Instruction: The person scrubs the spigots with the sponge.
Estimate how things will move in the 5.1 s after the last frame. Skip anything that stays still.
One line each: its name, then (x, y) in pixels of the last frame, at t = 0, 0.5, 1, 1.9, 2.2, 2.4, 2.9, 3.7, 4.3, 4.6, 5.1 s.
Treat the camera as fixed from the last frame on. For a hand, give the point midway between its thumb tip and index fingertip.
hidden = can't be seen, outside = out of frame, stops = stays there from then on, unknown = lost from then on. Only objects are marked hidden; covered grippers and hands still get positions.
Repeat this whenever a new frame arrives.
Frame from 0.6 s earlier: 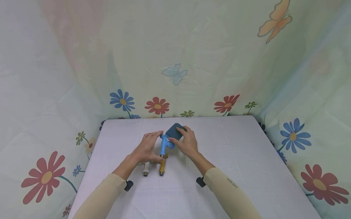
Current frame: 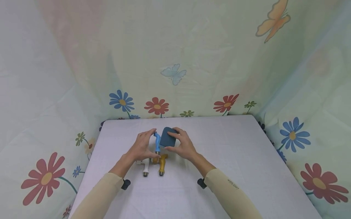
blue plastic spigot: (158, 142) (156, 135) (156, 135) (159, 149) (159, 144) (159, 143) (161, 142) (160, 142) (157, 134) (158, 137) (156, 138)
dark teal sponge: (168, 137) (163, 142) (164, 141) (165, 137) (167, 135) (170, 135) (173, 134) (177, 134) (175, 136) (174, 136) (171, 135)
right hand: (174, 140) (169, 146) (168, 145) (172, 141) (173, 139) (175, 137) (178, 136) (184, 135) (181, 137) (180, 137) (177, 136)

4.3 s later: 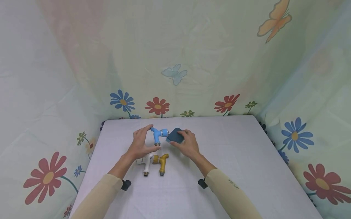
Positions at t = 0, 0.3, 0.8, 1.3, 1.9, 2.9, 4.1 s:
dark teal sponge: (175, 136) (175, 136) (172, 135) (171, 135) (170, 136) (172, 134) (168, 134)
left hand: (165, 136) (168, 139) (169, 142) (169, 140) (170, 141) (167, 142) (167, 140)
right hand: (182, 137) (180, 137) (178, 137) (177, 137) (176, 138) (178, 136) (174, 138)

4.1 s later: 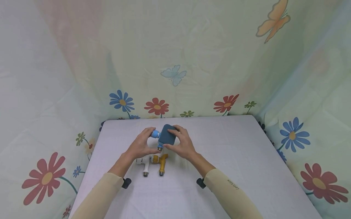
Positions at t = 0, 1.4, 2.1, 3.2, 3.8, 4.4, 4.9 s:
blue plastic spigot: (158, 137) (163, 144) (164, 143) (158, 138) (154, 134) stops

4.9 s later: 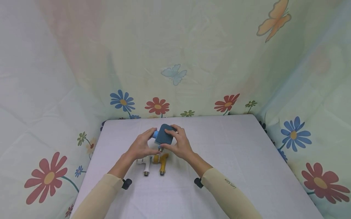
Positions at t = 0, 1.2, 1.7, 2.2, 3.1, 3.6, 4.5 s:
blue plastic spigot: (156, 135) (164, 143) (165, 141) (166, 144) (177, 158) (178, 160) (177, 162)
dark teal sponge: (165, 134) (169, 131) (172, 129) (177, 129) (182, 131) (187, 132) (190, 141)
left hand: (167, 140) (170, 142) (171, 143) (172, 147) (182, 160) (183, 163) (185, 167)
right hand: (171, 138) (174, 133) (177, 131) (184, 130) (189, 132) (193, 133) (199, 141)

